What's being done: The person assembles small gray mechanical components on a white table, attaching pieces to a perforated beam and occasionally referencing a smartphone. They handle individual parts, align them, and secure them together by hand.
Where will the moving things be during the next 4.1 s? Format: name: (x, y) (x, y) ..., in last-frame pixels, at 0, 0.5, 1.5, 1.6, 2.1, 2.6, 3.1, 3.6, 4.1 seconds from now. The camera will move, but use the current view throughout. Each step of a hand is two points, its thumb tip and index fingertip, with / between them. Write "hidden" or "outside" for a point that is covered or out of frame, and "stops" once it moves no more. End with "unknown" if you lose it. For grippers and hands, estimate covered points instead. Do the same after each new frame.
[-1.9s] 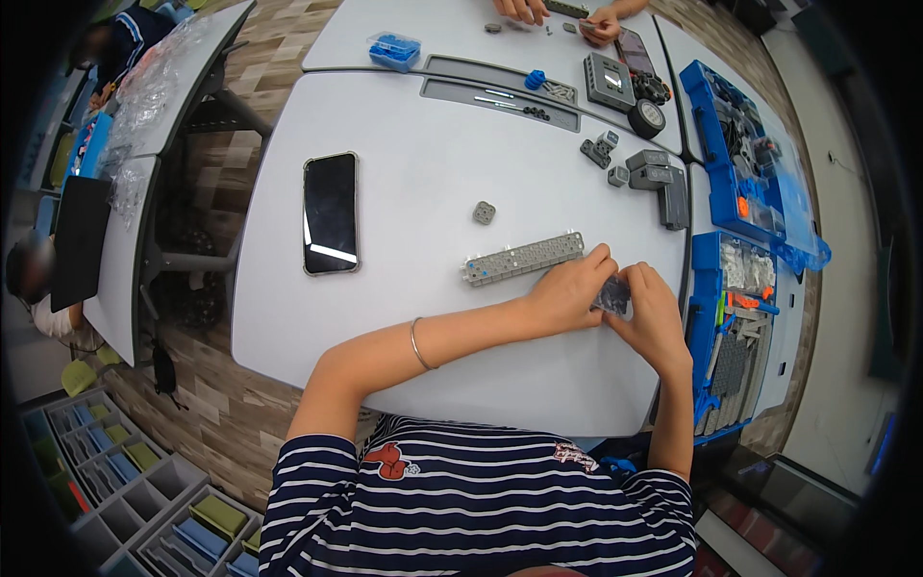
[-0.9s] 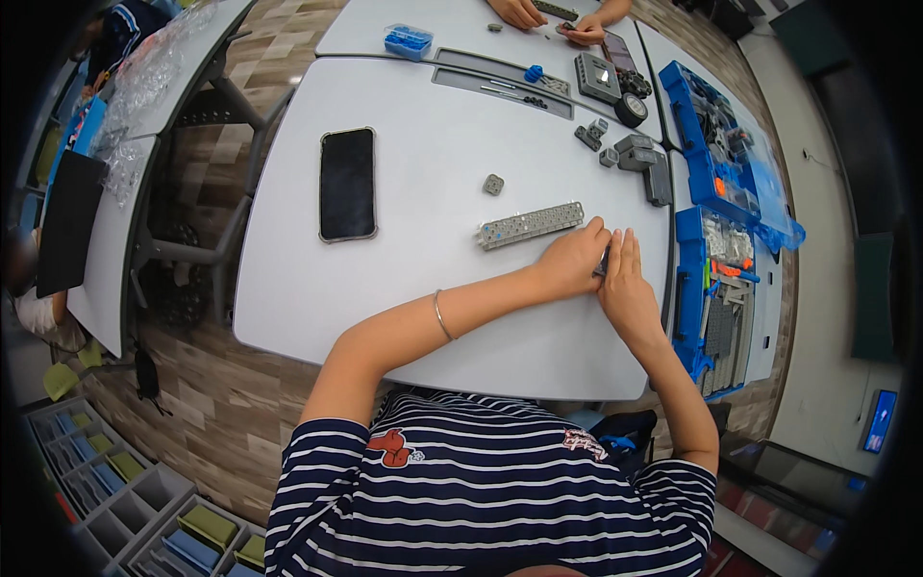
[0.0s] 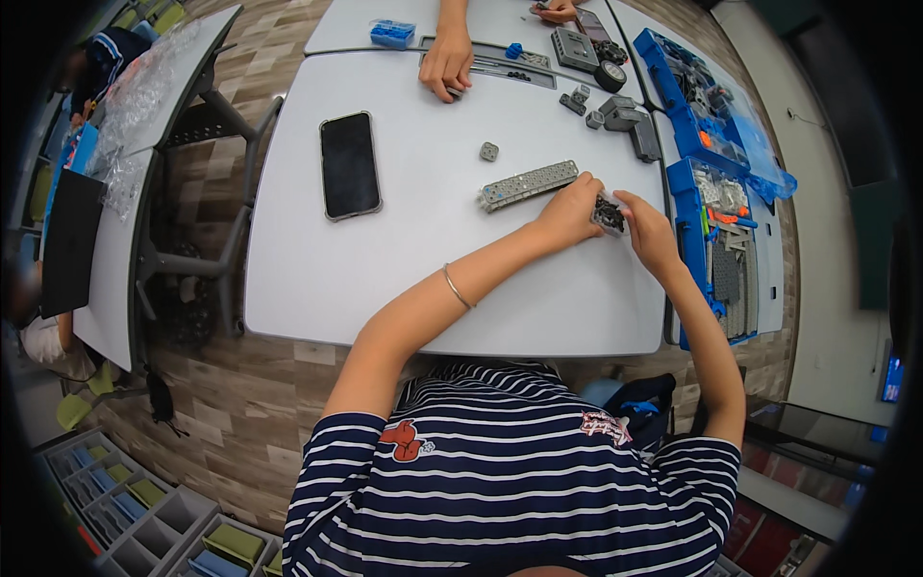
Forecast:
small clear plastic box of pins: (609, 215) (613, 215) (613, 227) (613, 226) (612, 225) (606, 224) (592, 216) stops
left hand: (598, 236)/(601, 196) (598, 252)/(606, 194) (407, 387)/(410, 363) (386, 352)/(397, 320) (396, 358)/(378, 254) (442, 294)/(451, 254) (574, 230)/(586, 213) (558, 233)/(568, 215) (559, 235)/(571, 217)
right hand: (625, 209)/(621, 193) (641, 180)/(621, 189) (646, 192)/(630, 200) (645, 193)/(631, 200) (642, 192)/(627, 199) (638, 191)/(624, 199) (622, 188)/(607, 191) (626, 197)/(632, 186) (601, 229)/(600, 219)

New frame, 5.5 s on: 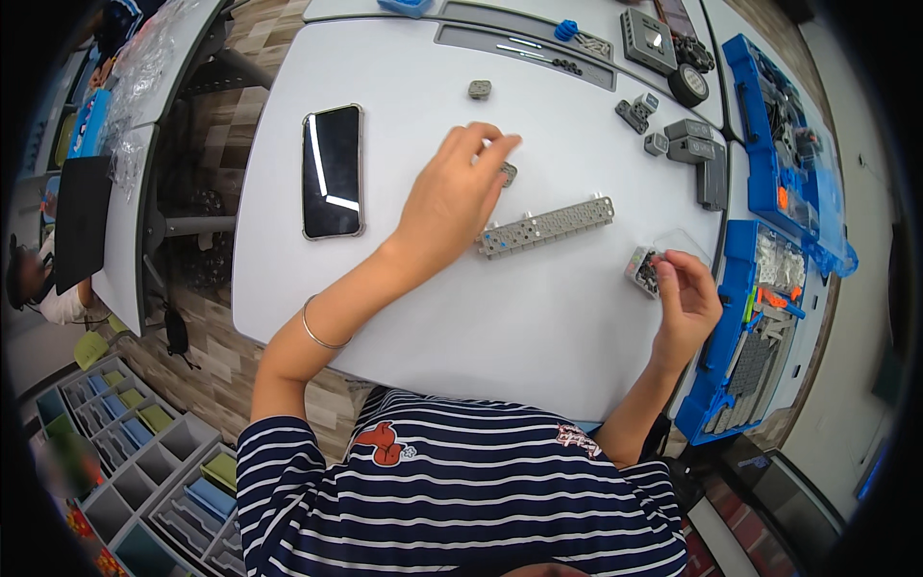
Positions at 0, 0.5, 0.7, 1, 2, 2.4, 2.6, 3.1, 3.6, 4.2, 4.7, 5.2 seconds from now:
smartphone in a clear case: (332, 172) (332, 172) (332, 172) (332, 172) (332, 172) (332, 172) (332, 172) (332, 172) (332, 172) (332, 172) (346, 170) (327, 152)
small gray square connector block: (508, 173) (519, 177) (518, 174) (518, 173) (526, 178) (525, 175) (529, 173) (534, 188) (527, 176) (520, 170) (516, 177) (507, 182)
left hand: (507, 185)/(527, 152) (504, 184)/(526, 170) (511, 187)/(532, 159) (518, 186)/(540, 162) (524, 190)/(538, 164) (521, 187)/(538, 163) (522, 180)/(541, 161) (523, 192)/(531, 181) (515, 182)/(525, 168) (357, 227)/(323, 190) (388, 216)/(298, 164) (387, 203)/(266, 165)
right hand: (657, 265)/(664, 253) (533, 193)/(534, 180) (527, 182)/(528, 172) (544, 180)/(545, 170) (541, 178)/(544, 174) (535, 184)/(536, 177) (545, 182)/(547, 165) (545, 196)/(543, 180) (533, 181)/(535, 171) (528, 180)/(533, 166) (528, 172)/(528, 156) (354, 227)/(368, 162)

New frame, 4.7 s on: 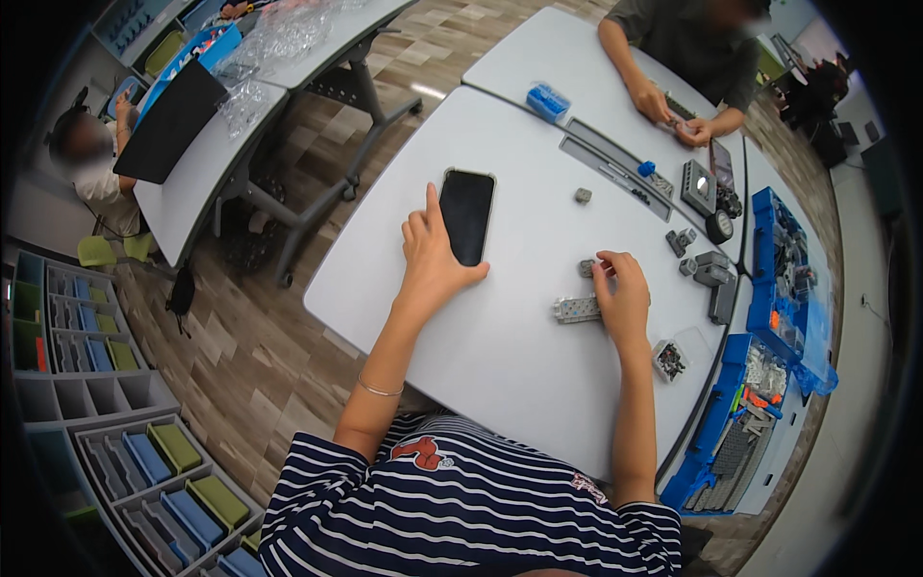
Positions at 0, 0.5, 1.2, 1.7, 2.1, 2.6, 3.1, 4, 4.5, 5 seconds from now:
smartphone in a clear case: (466, 216) (466, 195) (476, 204) (479, 203) (466, 214) (441, 244) stops
left hand: (481, 266)/(425, 194) (492, 255)/(418, 180) (485, 270)/(435, 185) (496, 274)/(444, 188) (430, 217)/(438, 200) (424, 224)/(419, 211) (481, 443)/(620, 424) unknown
right hand: (598, 266)/(600, 255) (462, 262)/(484, 218) (475, 263)/(485, 223) (496, 236)/(483, 227) (483, 246)/(474, 229) (462, 273)/(472, 241) (462, 270)/(467, 250) (458, 263)/(461, 247) (471, 262)/(469, 248) (489, 256)/(480, 253)

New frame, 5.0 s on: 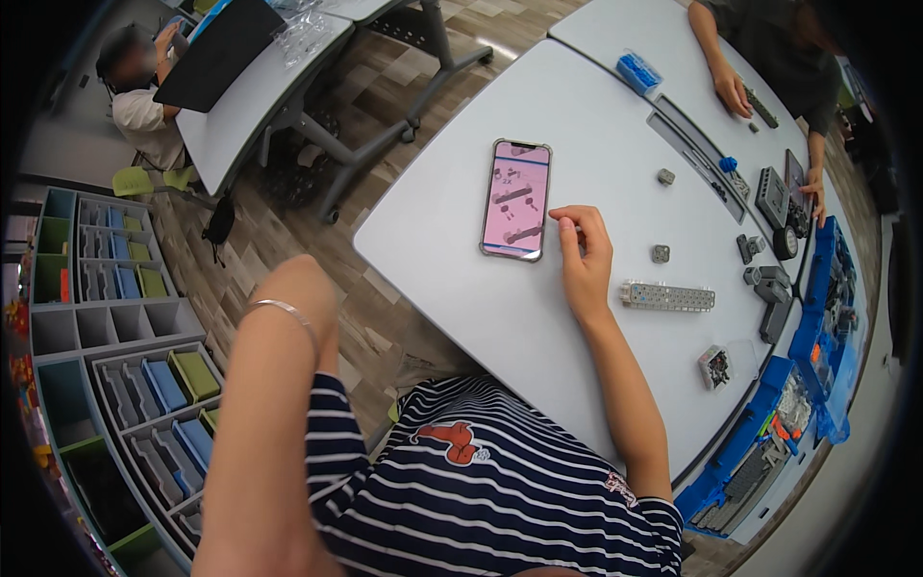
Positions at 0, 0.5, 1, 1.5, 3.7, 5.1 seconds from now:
long gray perforated beam: (668, 297) (668, 297) (670, 298) (665, 274) (656, 271) (657, 262)
small gray square connector block: (659, 254) (659, 254) (671, 258) (731, 244) (647, 259) hidden
left hand: outside (533, 274)/(543, 248) (622, 332)/(655, 290) (620, 283)/(642, 247) (615, 275)/(633, 249) (623, 270)/(630, 242)
right hand: (563, 221)/(553, 216) (682, 268)/(694, 243) (669, 267)/(673, 254) (736, 250)/(729, 235) (649, 258)/(643, 248) (634, 251)/(632, 241)

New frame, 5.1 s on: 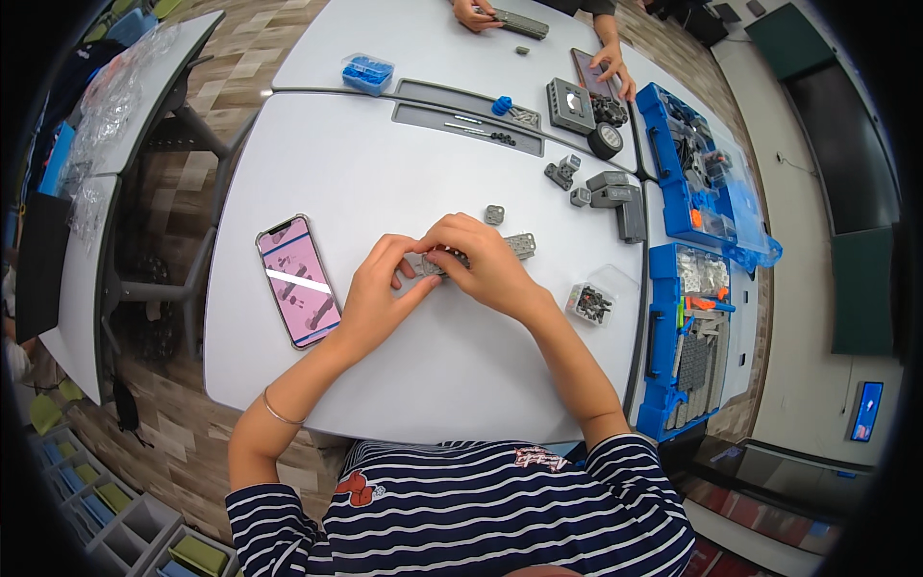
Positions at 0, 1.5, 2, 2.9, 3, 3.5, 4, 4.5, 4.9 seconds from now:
long gray perforated beam: (459, 258) (489, 219) (486, 221) (483, 223) (483, 223) (481, 224) (480, 229) (483, 235) (477, 243)
small gray square connector block: hidden (428, 147) (424, 161) (439, 197) (440, 200) (442, 205) (432, 218) (417, 179) (439, 231)
left hand: (435, 282)/(427, 252) (419, 150)/(419, 146) (421, 168)/(419, 157) (431, 207)/(430, 201) (432, 209)/(430, 202) (431, 214)/(431, 205) (433, 227)/(434, 213) (420, 198)/(421, 177) (439, 245)/(448, 220)
right hand: (433, 259)/(425, 252) (478, 218)/(473, 198) (475, 223)/(471, 201) (472, 232)/(467, 205) (472, 233)/(467, 206) (472, 235)/(467, 207) (474, 243)/(467, 205) (494, 234)/(492, 192) (458, 257)/(454, 222)

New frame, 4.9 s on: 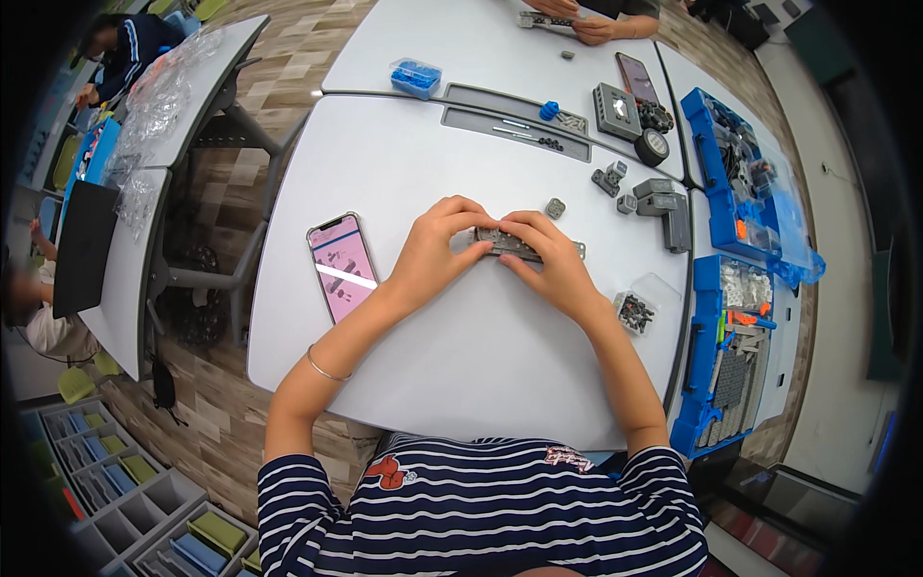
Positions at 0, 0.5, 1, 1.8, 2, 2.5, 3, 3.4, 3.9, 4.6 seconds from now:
left hand: (486, 248)/(496, 223) (479, 251)/(483, 223) (476, 251)/(480, 220) (484, 239)/(483, 234) (482, 240)/(479, 238) (481, 255)/(477, 230) stops
right hand: (505, 260)/(501, 225) (504, 263)/(489, 234) (503, 261)/(493, 233) (502, 241)/(498, 222) (495, 249)/(491, 222) (500, 248)/(496, 220) (500, 248)/(495, 221) (492, 256)/(487, 229) (492, 257)/(488, 231) (497, 264)/(490, 239)

